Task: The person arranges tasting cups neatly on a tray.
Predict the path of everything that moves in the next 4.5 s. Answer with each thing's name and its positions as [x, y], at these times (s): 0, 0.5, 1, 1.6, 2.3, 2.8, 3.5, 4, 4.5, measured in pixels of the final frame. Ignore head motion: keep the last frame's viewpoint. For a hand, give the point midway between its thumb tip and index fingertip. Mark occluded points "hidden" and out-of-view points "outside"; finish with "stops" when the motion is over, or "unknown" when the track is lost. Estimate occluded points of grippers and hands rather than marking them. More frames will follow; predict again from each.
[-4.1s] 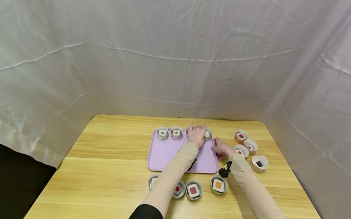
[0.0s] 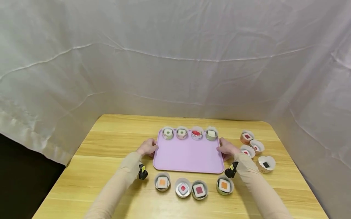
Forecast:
paper cup with dark red square sushi: [247, 137] [247, 137] [247, 137] [247, 136] [246, 136] [246, 135] [246, 135] [245, 131] [240, 127]
right hand: [218, 147] [218, 147] [228, 130] [242, 128] [245, 133] [245, 135] [245, 135] [243, 130] [239, 125]

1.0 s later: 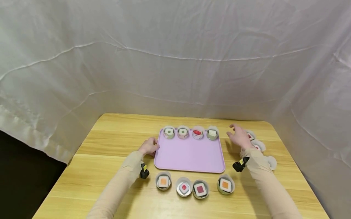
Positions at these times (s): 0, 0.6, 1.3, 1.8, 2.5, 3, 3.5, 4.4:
paper cup with dark red square sushi: [250, 136] [249, 136] [248, 135] [248, 135] [247, 135] [246, 131] [241, 127] [226, 124]
right hand: [229, 129] [243, 128] [246, 133] [246, 135] [246, 135] [244, 130] [240, 124] [224, 124]

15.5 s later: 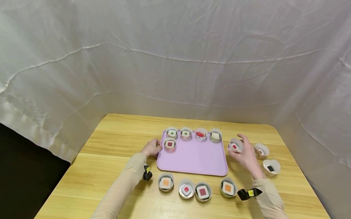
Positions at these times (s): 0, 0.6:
paper cup with red-dot white sushi: [235, 147] [218, 144]
right hand: [234, 143] [217, 141]

